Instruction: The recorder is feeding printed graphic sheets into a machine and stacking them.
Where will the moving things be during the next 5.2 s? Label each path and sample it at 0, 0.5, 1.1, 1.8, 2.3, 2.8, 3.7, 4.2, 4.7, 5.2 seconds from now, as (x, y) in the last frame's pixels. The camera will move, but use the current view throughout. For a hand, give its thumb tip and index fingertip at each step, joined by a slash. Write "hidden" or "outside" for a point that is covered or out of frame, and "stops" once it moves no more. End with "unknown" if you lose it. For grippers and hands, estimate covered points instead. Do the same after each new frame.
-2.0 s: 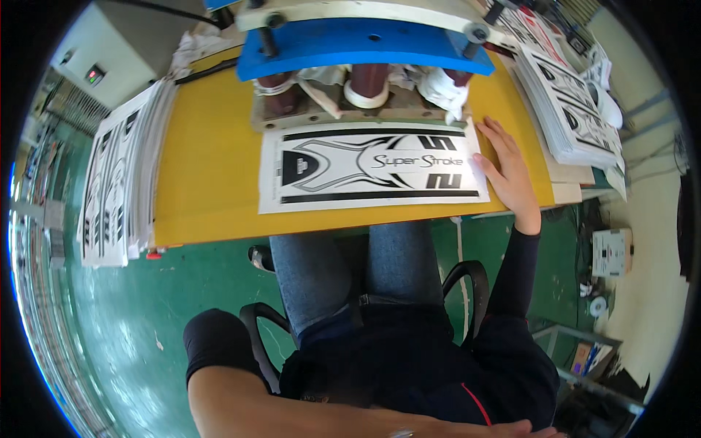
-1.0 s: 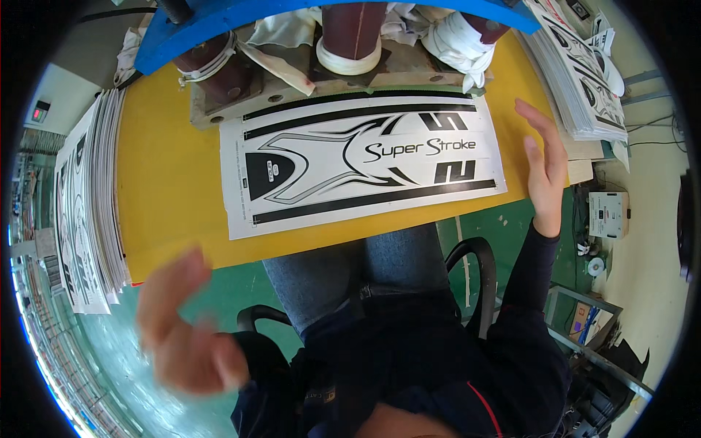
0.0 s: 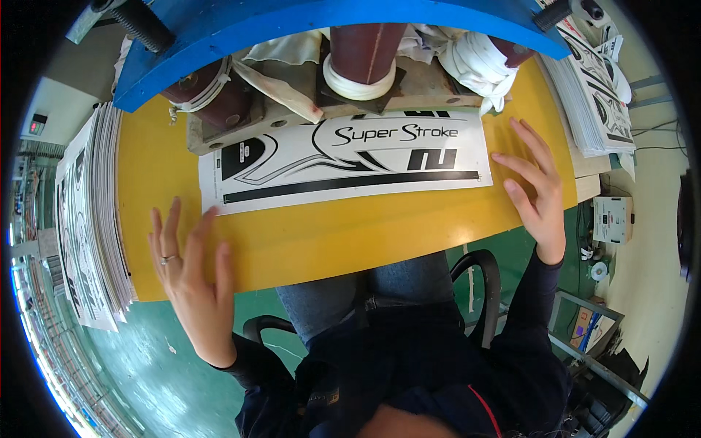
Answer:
black-and-white printed Super Stroke sheet: (348, 151) (354, 147) (355, 131) (350, 129) (355, 128) (363, 125) stops
left hand: (219, 242)/(214, 211) (222, 220)/(212, 185) (236, 219)/(230, 183) (246, 207)/(233, 163) (250, 206)/(236, 158) (240, 208)/(230, 159) unknown
right hand: (507, 180)/(496, 153) (497, 203)/(489, 175) (509, 157)/(502, 128) (510, 151)/(504, 126) (509, 151)/(503, 122) (504, 154)/(500, 124) (504, 152)/(502, 124) (502, 155)/(500, 124) (505, 154)/(502, 124) (507, 153)/(502, 124)

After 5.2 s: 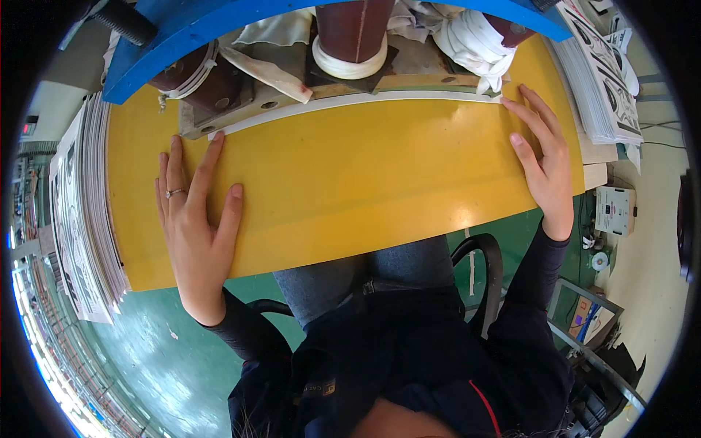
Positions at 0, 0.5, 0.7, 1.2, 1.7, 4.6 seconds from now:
right hand: (512, 134)/(508, 103) (512, 135)/(508, 103) (513, 134)/(508, 103) (512, 134)/(507, 103) (508, 135)/(523, 89) (498, 138)/(499, 91)

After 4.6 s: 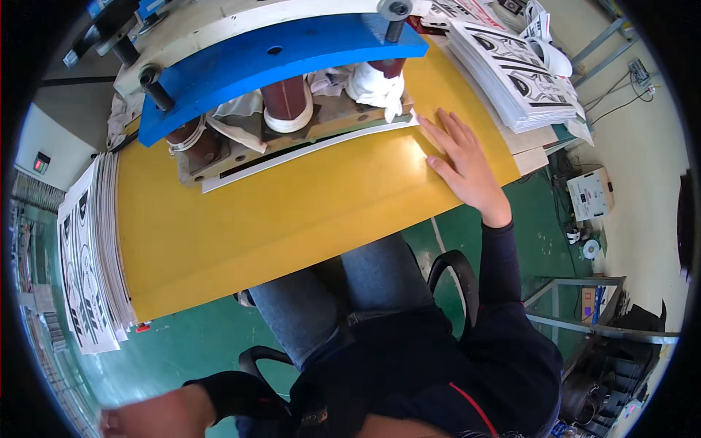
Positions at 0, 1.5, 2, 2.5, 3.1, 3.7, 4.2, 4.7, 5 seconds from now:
black-and-white printed Super Stroke sheet: (311, 146) (94, 258) (83, 244) stops
black-and-white printed Super Stroke sheet: (517, 71) (510, 108) (329, 188) (323, 194) (322, 199) (324, 201) (327, 200) (327, 206) (326, 198)
right hand: (431, 158)/(421, 121) (483, 158)/(487, 156) (356, 257)/(326, 223) (446, 155)/(444, 135) (446, 161)/(433, 132) (446, 163)/(435, 131) (443, 165)/(432, 132) stops

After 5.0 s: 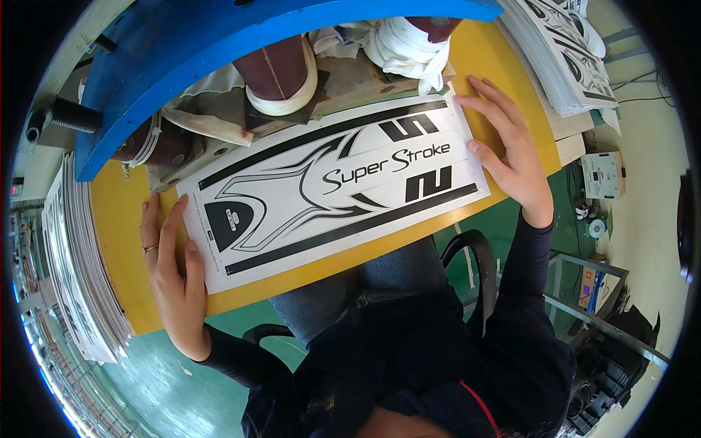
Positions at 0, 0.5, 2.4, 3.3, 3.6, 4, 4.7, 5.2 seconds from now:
left hand: (184, 247)/(182, 203) (185, 245)/(182, 203) (190, 243)/(186, 201) (183, 247)/(182, 204) (183, 246)/(182, 203) (185, 242)/(183, 201) (182, 236)/(178, 210) (179, 246)/(174, 221)
right hand: (472, 143)/(462, 101) (474, 144)/(462, 100) (479, 141)/(466, 99) (473, 143)/(462, 100) (473, 143)/(461, 101) (463, 140)/(471, 83) (497, 116)/(487, 81) (545, 114)/(511, 81)

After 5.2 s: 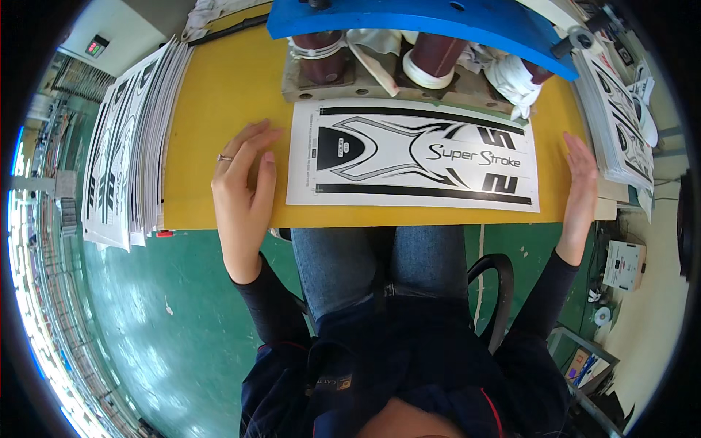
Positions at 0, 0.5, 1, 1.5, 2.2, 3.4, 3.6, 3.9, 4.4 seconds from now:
black-and-white printed Super Stroke sheet: (416, 153) (416, 153) (416, 153) (416, 153) (418, 126) (413, 112) stops
left hand: (267, 157)/(272, 134) (344, 193)/(342, 152) (264, 218)/(268, 229) (187, 277)/(216, 284) (292, 169)/(297, 141) (305, 160)/(301, 112) (309, 157)/(307, 110) (295, 157)/(295, 111) (293, 157)/(294, 112)
right hand: (591, 166)/(571, 136) (601, 170)/(577, 144) (602, 172)/(576, 147) (601, 171)/(576, 146) (531, 186)/(530, 157) (536, 166)/(534, 137) (538, 168)/(539, 139) (529, 168)/(530, 134) (529, 167)/(530, 133)

